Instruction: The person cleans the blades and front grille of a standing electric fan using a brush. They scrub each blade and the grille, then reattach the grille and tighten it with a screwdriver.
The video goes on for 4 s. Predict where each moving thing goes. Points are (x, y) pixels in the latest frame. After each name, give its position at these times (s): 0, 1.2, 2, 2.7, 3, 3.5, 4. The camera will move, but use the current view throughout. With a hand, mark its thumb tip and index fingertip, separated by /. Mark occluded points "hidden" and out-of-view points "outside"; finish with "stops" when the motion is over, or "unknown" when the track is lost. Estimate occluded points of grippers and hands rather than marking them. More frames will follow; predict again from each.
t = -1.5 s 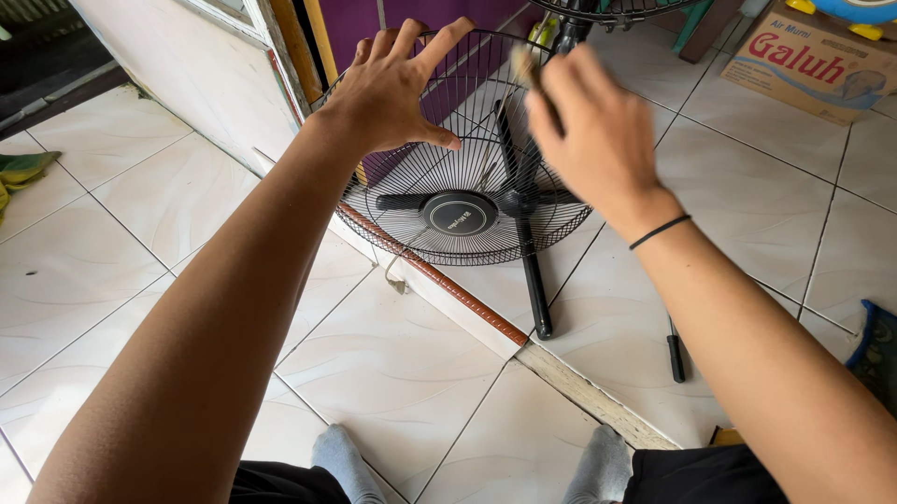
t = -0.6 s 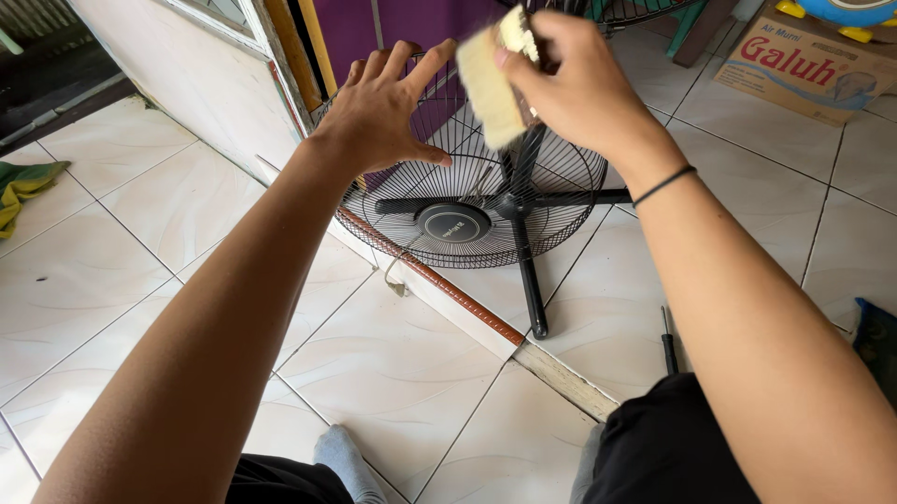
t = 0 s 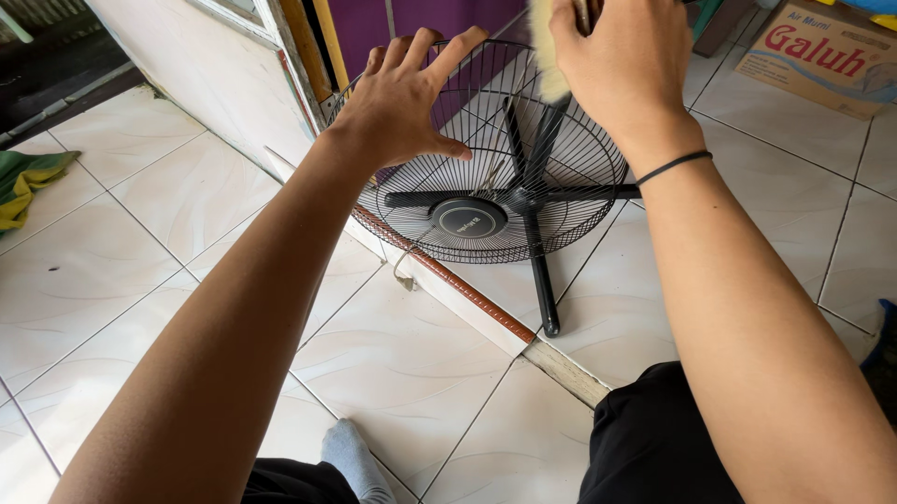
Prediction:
black wire front fan grille: (468, 214) (450, 205) (489, 212) (484, 193) stops
wide brush with pale bristles: (556, 45) (595, 113) (556, 71) (504, 73) (486, 151) (519, 99) (543, 71)
left hand: (465, 168)/(479, 32) (426, 156)/(423, 21) (431, 176)/(398, 29) (451, 133)/outside (451, 138)/outside (450, 138)/(466, 3) (441, 134)/(456, 3)
right hand: (552, 10)/(574, 8) (596, 87)/(581, 79) (567, 39)/(561, 64) (518, 100)/(539, 91) (485, 166)/(488, 147) (521, 116)/(539, 100) (532, 87)/(556, 68)

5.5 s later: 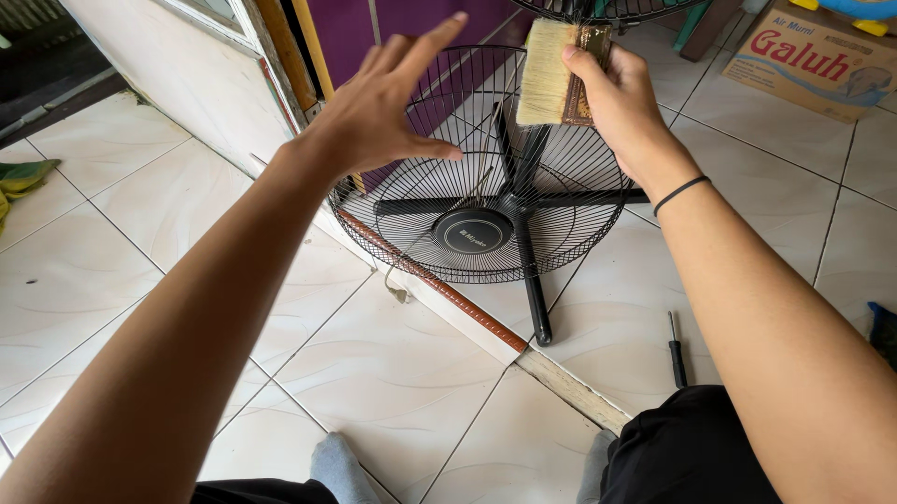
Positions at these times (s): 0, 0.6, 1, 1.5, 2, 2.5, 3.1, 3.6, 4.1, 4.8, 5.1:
wide brush with pale bristles: (561, 74) (475, 190) (484, 176) (489, 182) (491, 176) (540, 136) (581, 94) (645, 114) (501, 188) (578, 165) (520, 210)
left hand: (450, 173)/(449, 24) (454, 162)/(471, 29) (453, 163)/(468, 31) (450, 157)/(463, 28) (451, 163)/(459, 32) (446, 159)/(453, 24) (455, 172)/(466, 36) (447, 164)/(446, 33) (448, 163)/(449, 29) stops
right hand: (569, 52)/(559, 60) (473, 200)/(475, 172) (488, 192)/(497, 172) (497, 178)/(516, 162) (491, 211)/(495, 183) (543, 116)/(556, 99) (579, 73)/(586, 72) (638, 109)/(657, 105) (509, 197)/(530, 187) (564, 176)/(589, 181) (514, 228)/(530, 212)

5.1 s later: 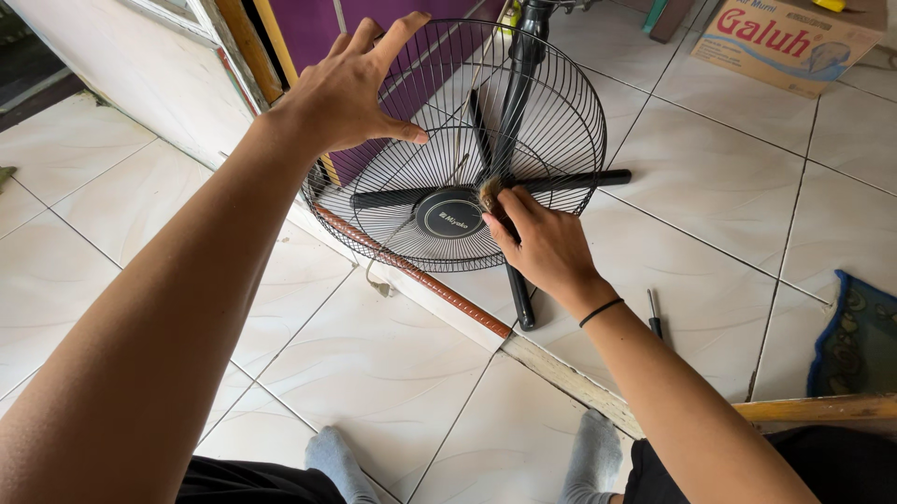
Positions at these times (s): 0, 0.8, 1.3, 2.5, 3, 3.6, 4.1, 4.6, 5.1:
black wire front fan grille: (451, 210) (449, 208) (448, 218) (450, 212) (448, 219) (510, 196) (625, 40) outside outside
wide brush with pale bristles: (492, 197) (590, 126) (543, 65) (606, 311) stops
left hand: (422, 150)/(417, 13) (414, 154)/(406, 15) (420, 168)/(420, 28) (408, 157)/(411, 22) (407, 164)/(406, 27) (433, 135)/outside outside outside outside
right hand: (489, 216)/(503, 200) (593, 104)/(604, 98) (542, 39)/(547, 60) (574, 276)/(607, 261) (524, 261)/(548, 234) (654, 214)/(669, 182) outside outside outside

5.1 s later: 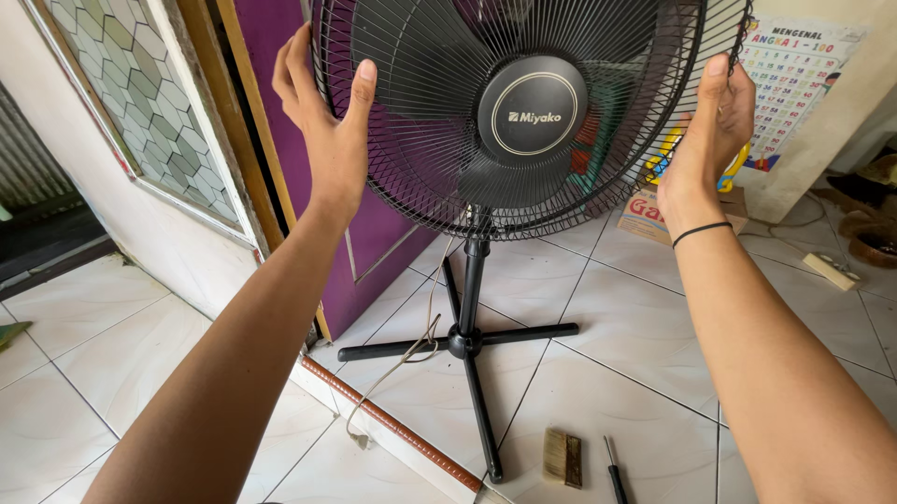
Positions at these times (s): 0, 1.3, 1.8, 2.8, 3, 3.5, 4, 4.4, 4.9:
black wire front fan grille: (533, 111) (525, 106) (528, 104) (529, 104) (527, 106) (518, 102) stops
left hand: (370, 71)/(301, 26) (381, 57)/(309, 27) (386, 58)/(319, 37) (391, 63)/(324, 23) (397, 69)/(317, 21) (417, 79)/(320, 0) stops
right hand: (723, 66)/(720, 63) (695, 62)/(694, 57) (701, 62)/(695, 65) (701, 67)/(705, 62) (699, 63)/(706, 63) (696, 64)/(688, 62) (709, 64)/(692, 74) (712, 60)/(698, 67) (722, 61)/(710, 54)

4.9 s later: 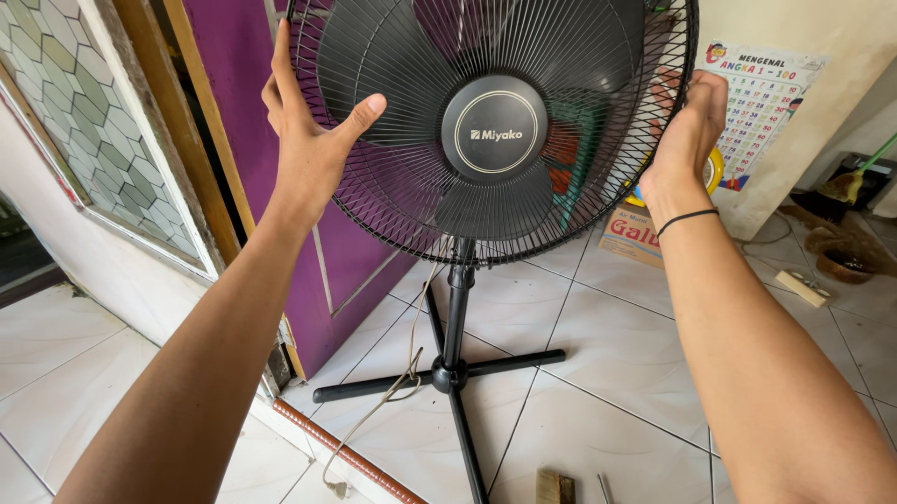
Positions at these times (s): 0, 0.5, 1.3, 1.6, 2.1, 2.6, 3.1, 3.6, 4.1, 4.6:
left hand: (385, 109)/(276, 29) (381, 104)/(269, 29) (380, 102)/(267, 28) (379, 102)/(264, 32) (379, 101)/(263, 38) (374, 162)/(274, 138) (389, 180)/(303, 154) (448, 241)/(417, 241) (449, 236)/(422, 229) (447, 235)/(420, 228)
right hand: (696, 86)/(684, 80) (700, 34)/(674, 38) outside outside (621, 132)/(672, 112) (601, 182)/(633, 177) (602, 190)/(625, 193) (603, 187)/(625, 187) (584, 297)/(599, 291) (593, 485)/(603, 477)

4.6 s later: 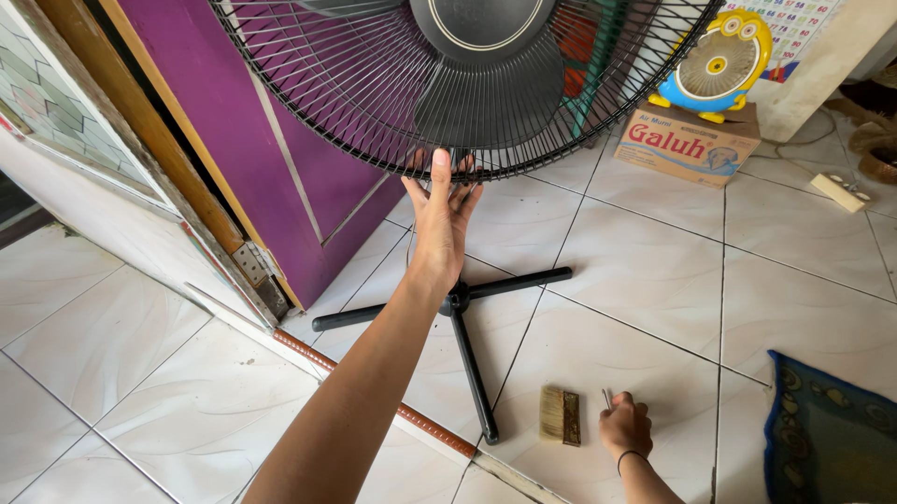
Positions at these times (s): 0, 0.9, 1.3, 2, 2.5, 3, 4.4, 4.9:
black wire front fan grille: (481, 14) (483, 27) (480, 8) (480, 26) (479, 34) (473, 30) (473, 69) (473, 66)
black-handled screwdriver: (611, 409) (578, 251) (530, 201) (523, 203) (526, 222) (538, 205) (539, 194) (542, 190)
left hand: (440, 158)/(412, 153) (442, 155)/(417, 158) (438, 155)/(420, 155) (442, 158)/(406, 162) (442, 157)/(410, 157) (438, 159)/(399, 179) (435, 159)/(462, 169) (436, 156)/(456, 169)
right hand: (605, 411)/(614, 403) (579, 237)/(569, 232) (526, 197)/(525, 201) (511, 200)/(502, 185) (518, 215)/(496, 185) (534, 203)/(523, 192) (542, 164)/(550, 171) (564, 150)/(561, 159)

